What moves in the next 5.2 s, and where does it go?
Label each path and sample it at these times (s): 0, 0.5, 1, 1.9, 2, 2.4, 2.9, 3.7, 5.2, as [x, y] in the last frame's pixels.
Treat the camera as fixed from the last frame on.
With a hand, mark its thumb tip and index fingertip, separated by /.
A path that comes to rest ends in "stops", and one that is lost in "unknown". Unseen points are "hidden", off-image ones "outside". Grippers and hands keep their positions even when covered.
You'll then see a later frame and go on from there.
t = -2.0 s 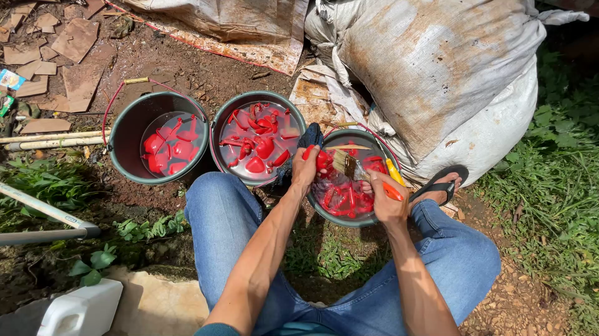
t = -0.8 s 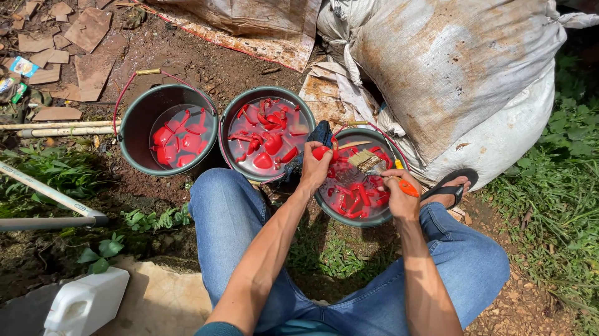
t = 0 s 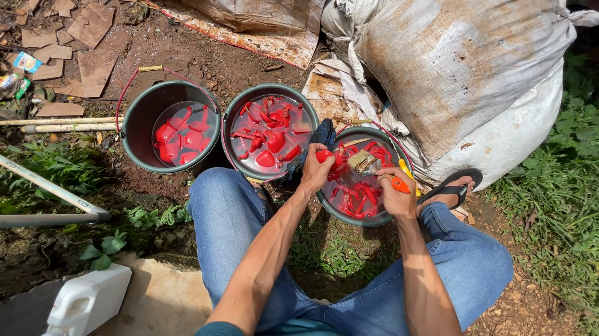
paintbrush with orange handle: [377, 170] [380, 170] [376, 179] [369, 171] [365, 171] [370, 170] [379, 166] [369, 184] [375, 164]
red plastic piece: [327, 156] [339, 166] [331, 159] [327, 157] [328, 157] [332, 162] [334, 161] [331, 160] [334, 167]
left hand: [335, 158]/[327, 149] [346, 176]/[341, 147] [340, 167]/[337, 151] [332, 151]/[332, 151] [334, 153]/[334, 153] [334, 151]/[338, 154] [326, 147]/[336, 153] [324, 163]/[322, 143] [342, 182]/[333, 141]
right hand: [381, 182]/[375, 177] [383, 180]/[377, 177] [376, 183]/[374, 180] [378, 179]/[372, 173] [375, 181]/[369, 175] [378, 176]/[371, 171] [388, 172]/[382, 167] [375, 184]/[367, 182] [385, 166]/[377, 162]

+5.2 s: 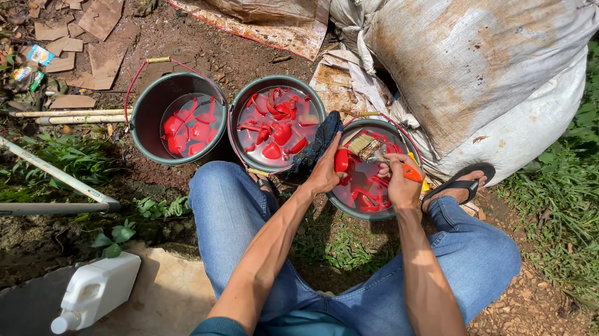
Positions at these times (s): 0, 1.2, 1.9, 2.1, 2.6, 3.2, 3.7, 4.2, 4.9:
paintbrush with orange handle: [383, 157] [366, 158] [381, 164] [366, 183] [362, 162] [376, 167] [377, 166] [372, 167] [386, 163]
red plastic piece: [342, 160] [335, 155] [324, 147] [329, 146] [328, 147] [326, 150] [322, 149] [326, 153] [333, 153]
left hand: [349, 175]/[341, 133] [328, 138]/[333, 141] [310, 136]/[322, 138] [320, 133]/[324, 140] [319, 133]/[328, 139] [310, 135]/[324, 138] [304, 141]/[317, 144] [309, 143]/[318, 150] [320, 138]/[326, 150]
right hand: [394, 159]/[386, 155] [376, 161]/[369, 156] [388, 168]/[381, 163] [365, 185]/[363, 182] [373, 162]/[368, 159] [385, 166]/[380, 164] [388, 166]/[381, 164] [385, 166]/[376, 166] [391, 164]/[386, 164]

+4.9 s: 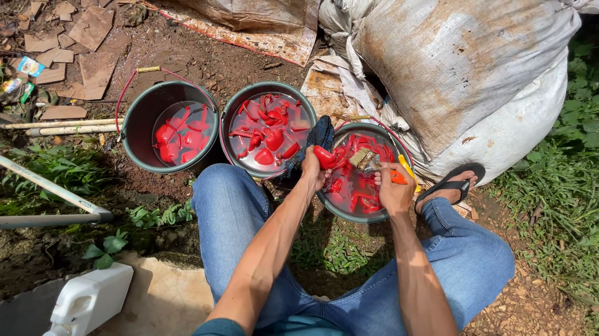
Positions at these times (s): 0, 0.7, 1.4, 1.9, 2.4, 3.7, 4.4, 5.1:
paintbrush with orange handle: [377, 166] [363, 169] [374, 164] [374, 173] [364, 163] [349, 163] [346, 168] [347, 168]
left hand: [312, 143]/[318, 155] [322, 141]/[324, 152] [327, 143]/[330, 153] [330, 156]/[321, 140] [311, 137]/[328, 140] [328, 146]/[332, 140] [326, 152]/[326, 141] [314, 143]/[330, 141]
right hand: [382, 167]/[377, 167] [369, 169]/[365, 169] [383, 166]/[377, 167] [381, 171]/[377, 173] [374, 164]/[369, 163] [353, 168]/[350, 164] [349, 172]/[347, 167] [354, 169]/[351, 166]

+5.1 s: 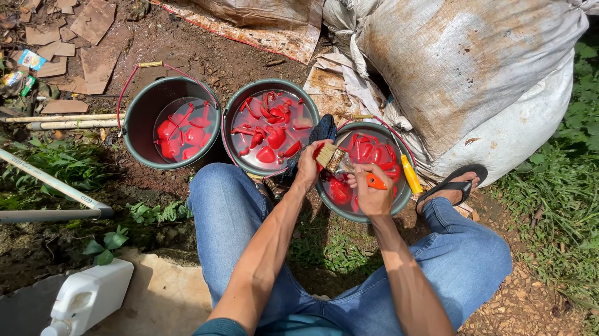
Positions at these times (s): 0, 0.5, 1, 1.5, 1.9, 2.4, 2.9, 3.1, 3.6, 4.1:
paintbrush with orange handle: [349, 168] [343, 173] [349, 174] [355, 184] [354, 169] [347, 174] [350, 175] [353, 172] [355, 170] [349, 171]
red plastic piece: [320, 154] [325, 150] [324, 151] [317, 147] [325, 148] [327, 157] [333, 160] [334, 165] [338, 168] [341, 173]
left hand: [316, 142]/[332, 140] [314, 133]/[329, 136] [313, 132]/[327, 137] [302, 133]/[313, 132] [313, 134]/[327, 132] [318, 141]/[333, 140] [328, 142]/[334, 144] [333, 147]/[339, 147] [331, 149]/[339, 152] [333, 148]/[342, 157]
right hand: [357, 169]/[353, 166] [349, 175]/[346, 172] [354, 176]/[350, 175] [355, 191]/[355, 187] [364, 172]/[360, 169] [350, 179]/[346, 175] [351, 179]/[347, 176] [354, 177]/[352, 173] [357, 174]/[354, 172] [352, 174]/[348, 173]

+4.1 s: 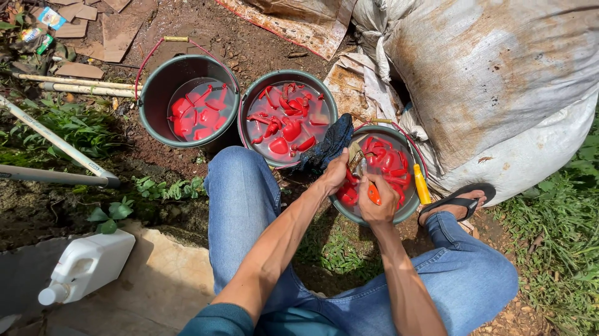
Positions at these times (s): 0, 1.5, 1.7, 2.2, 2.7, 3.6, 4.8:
paintbrush with orange handle: [363, 173] [368, 185] [368, 192] [359, 173] [365, 172] [367, 185] [376, 181]
red plastic piece: [350, 174] [337, 164] [337, 161] [347, 175] [347, 170] [340, 158] [343, 162]
left hand: [345, 148]/[352, 158] [321, 146]/[337, 152] [324, 147]/[339, 151] [339, 151]/[349, 164] [338, 155]/[349, 164] [328, 144]/[338, 147] [333, 147]/[344, 151]
right hand: [365, 177]/[362, 175] [373, 186]/[370, 185] [374, 190]/[371, 192] [360, 178]/[356, 175] [369, 175]/[364, 174] [371, 185]/[368, 187] [382, 181]/[378, 182]

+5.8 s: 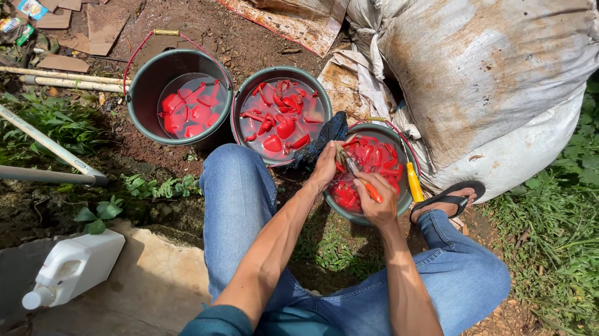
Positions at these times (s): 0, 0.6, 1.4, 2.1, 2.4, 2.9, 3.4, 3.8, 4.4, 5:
paintbrush with orange handle: [356, 174] [360, 178] [363, 169] [355, 170] [351, 177] [360, 168] [365, 169] [361, 183] [392, 175] [376, 166]
red plastic piece: [341, 157] [335, 161] [343, 168] [340, 170] [342, 160] [342, 162] [340, 160] [330, 145] [339, 142] [347, 157]
left hand: [333, 142]/[347, 144] [327, 141]/[333, 151] [339, 150]/[345, 160] [329, 150]/[335, 160] [334, 147]/[341, 156] [333, 150]/[338, 162] [332, 143]/[339, 151] [314, 130]/[329, 130] [336, 114]/[342, 126] [352, 131]/[351, 154]
right hand: [354, 180]/[353, 174] [359, 187]/[360, 183] [364, 176]/[363, 174] [356, 177]/[354, 175] [351, 180]/[349, 178] [360, 175]/[359, 173] [365, 175]/[362, 173] [361, 183]/[359, 184] [402, 181]/[396, 178] [379, 172]/[371, 167]

